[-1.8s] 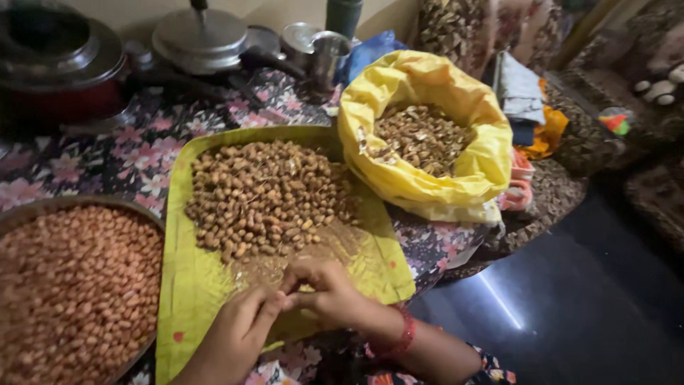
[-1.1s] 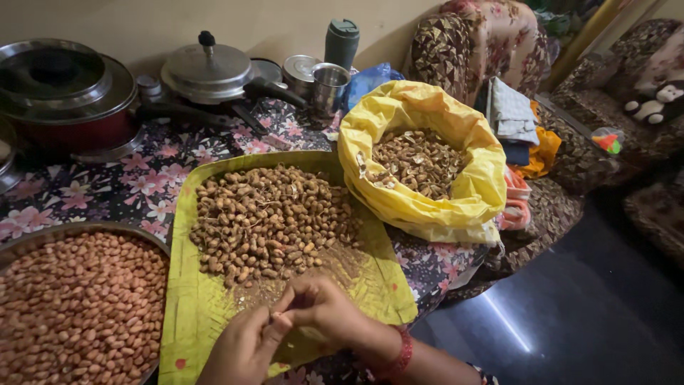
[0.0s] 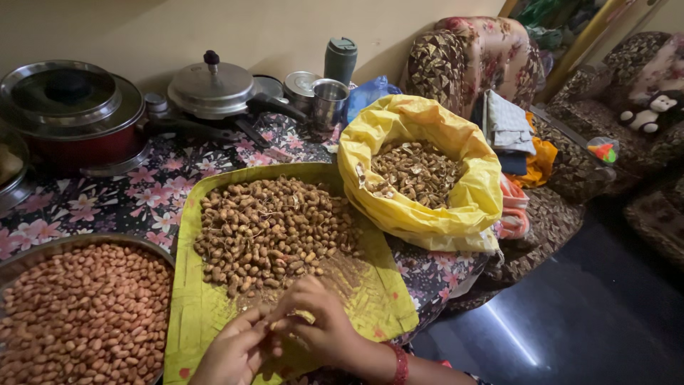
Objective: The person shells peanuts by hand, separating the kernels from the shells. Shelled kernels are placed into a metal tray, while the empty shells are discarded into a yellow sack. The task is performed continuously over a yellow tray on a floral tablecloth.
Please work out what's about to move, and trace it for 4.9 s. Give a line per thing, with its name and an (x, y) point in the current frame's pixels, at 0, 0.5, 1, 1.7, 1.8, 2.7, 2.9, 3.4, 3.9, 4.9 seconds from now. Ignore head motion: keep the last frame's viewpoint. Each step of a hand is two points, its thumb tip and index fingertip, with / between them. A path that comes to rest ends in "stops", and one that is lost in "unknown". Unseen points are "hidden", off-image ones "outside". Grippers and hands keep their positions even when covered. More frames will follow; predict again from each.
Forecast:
peanut pod: (268, 322) hidden hidden (279, 331) (279, 328) (269, 338) (265, 345) (273, 332) (274, 340) hidden
left hand: (264, 321)/(279, 308) (269, 333)/(291, 312) (269, 327)/(285, 314) (270, 338)/(281, 326) (271, 340)/(281, 326) (267, 345)/(273, 334) (264, 342)/(268, 339) (265, 344)/(277, 327) (266, 341)/(278, 338) (184, 310)/(175, 294)
right hand: (277, 325)/(277, 318) (270, 361)/(266, 349) (278, 331)/(278, 325) (286, 325)/(279, 322) (284, 325)/(277, 322) (278, 334)/(270, 331) (272, 339)/(267, 338) (291, 326)/(279, 320) (285, 335)/(276, 333) (364, 269)/(343, 255)

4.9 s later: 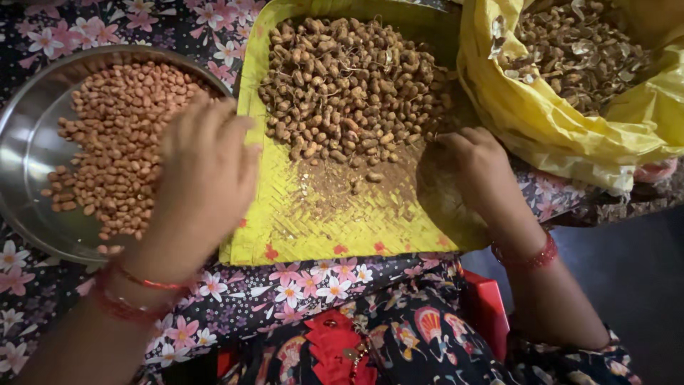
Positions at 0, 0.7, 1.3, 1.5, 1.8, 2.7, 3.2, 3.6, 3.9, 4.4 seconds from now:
peanut pod: hidden hidden hidden hidden hidden hidden (359, 224) (354, 216) (351, 211) (348, 206)
left hand: (255, 148)/(247, 126) (360, 230)/(356, 227) (350, 224)/(346, 228) (352, 225)/(347, 228) (340, 211)/(336, 212) (337, 214)/(334, 211) (367, 242)/(352, 233) (348, 217)/(344, 225) (350, 220)/(343, 230) (347, 213)/(341, 221)
right hand: (458, 162)/(439, 138) (367, 219)/(367, 219) (369, 206)/(362, 212) (366, 207)/(361, 207) (521, 112)/(512, 86) (377, 167)/(372, 158) (362, 236)/(367, 227) (356, 230)/(356, 213) (357, 223)/(353, 212) (360, 207)/(357, 203)

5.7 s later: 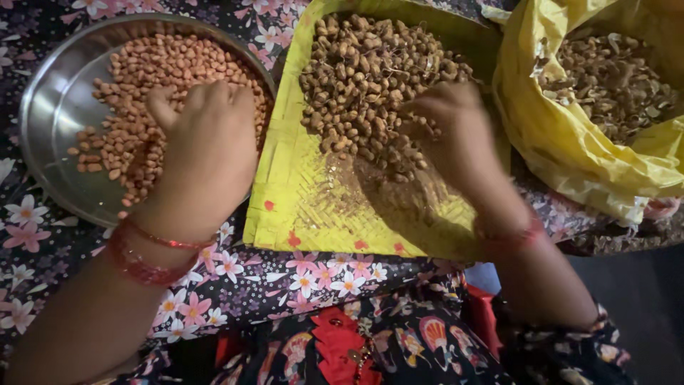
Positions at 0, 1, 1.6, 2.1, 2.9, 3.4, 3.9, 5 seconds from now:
peanut pod: hidden (381, 205) (353, 213) hidden hidden hidden hidden hidden
peanut pod: hidden hidden hidden hidden hidden hidden (392, 185) (381, 208)
left hand: (236, 119)/(247, 110) (379, 207)/(380, 232) (359, 211)/(379, 207) (307, 157)/(332, 147) (355, 196)/(361, 185) (364, 197)/(364, 184) (373, 201)/(367, 189) (390, 215)/(373, 219)
right hand: (423, 111)/(422, 100) (386, 217)/(389, 212) (360, 240)/(362, 214) (602, 64)/(572, 60) (411, 116)/(414, 104) (411, 146)/(409, 136) (391, 195)/(393, 178) (386, 217)/(384, 208)

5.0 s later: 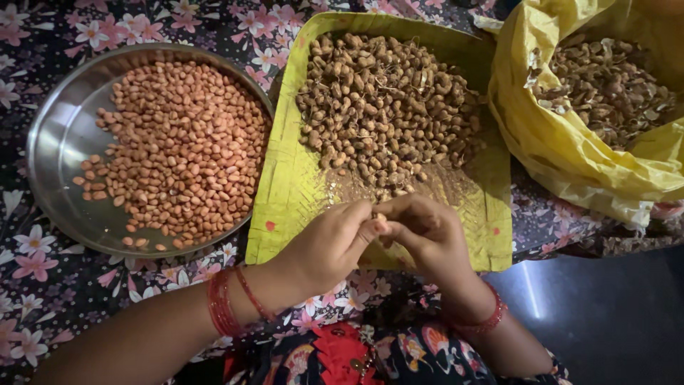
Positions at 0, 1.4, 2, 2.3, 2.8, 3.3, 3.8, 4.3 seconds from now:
peanut pod: (379, 219) (363, 202) (372, 209) (359, 198) (348, 194) (359, 206) (349, 201) hidden
left hand: (387, 227)/(372, 231) (355, 199)/(372, 202) (371, 215)/(365, 212) (358, 204)/(362, 200) (345, 202)/(356, 195) (359, 214)/(363, 203) (346, 206)/(364, 203) (321, 174)/(323, 161)
right hand: (385, 227)/(382, 218) (371, 213)/(372, 199) (379, 209)/(380, 205) (366, 206)/(372, 198) (349, 218)/(352, 195) (366, 222)/(369, 203) (357, 219)/(357, 198) (541, 99)/(533, 97)

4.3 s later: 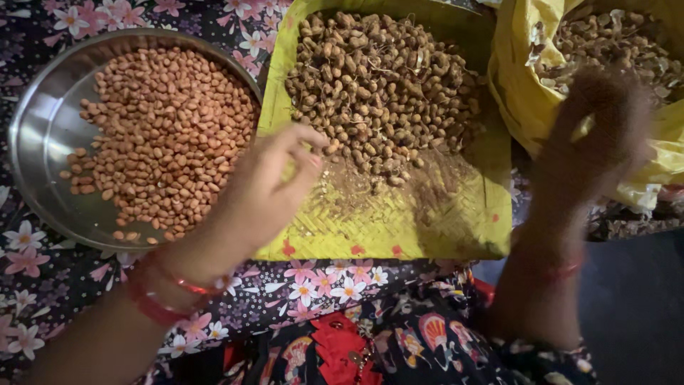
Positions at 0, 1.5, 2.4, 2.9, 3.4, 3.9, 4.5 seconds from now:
left hand: (318, 163)/(321, 149) (379, 222)/(366, 234) (315, 169)/(344, 162) (262, 99)/(255, 87) (261, 100)/(259, 87) (268, 99)/(264, 91) (272, 104)/(269, 95)
right hand: (549, 80)/(540, 78) (377, 221)/(383, 207) (565, 84)/(574, 75) (580, 59)/(576, 52) (627, 29)/(623, 17) (641, 25)/(625, 23) (538, 48)/(520, 45)

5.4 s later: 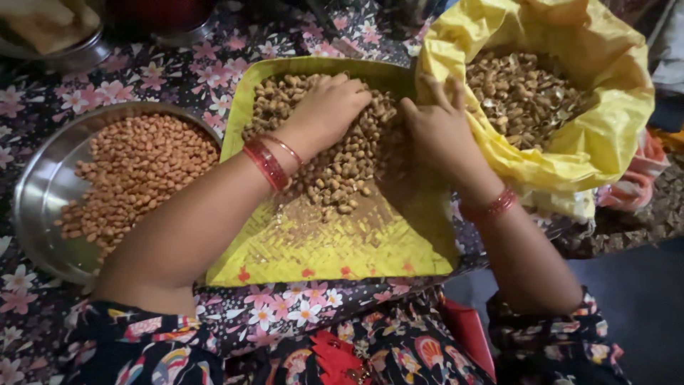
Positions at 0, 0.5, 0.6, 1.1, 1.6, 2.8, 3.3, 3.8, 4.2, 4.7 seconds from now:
peanut pod: hidden hidden hidden hidden hidden hidden hidden (358, 199) (361, 215) (354, 218)
left hand: (355, 104)/(366, 101) (384, 115)/(382, 115) (401, 125)/(396, 121) (401, 134)/(396, 135) (448, 64)/(439, 67) (378, 130)/(396, 115) (355, 163)/(354, 160) (348, 197)/(349, 192) (348, 216)/(351, 207) (353, 227)/(355, 210)
right hand: (421, 121)/(407, 99) (435, 104)/(431, 103) (432, 110)/(426, 107) (426, 123)/(423, 122) (428, 133)/(423, 121) (417, 142)/(407, 133) (401, 147)/(398, 138) (360, 209)/(358, 191) (369, 220)/(369, 212) (372, 225)/(363, 218)

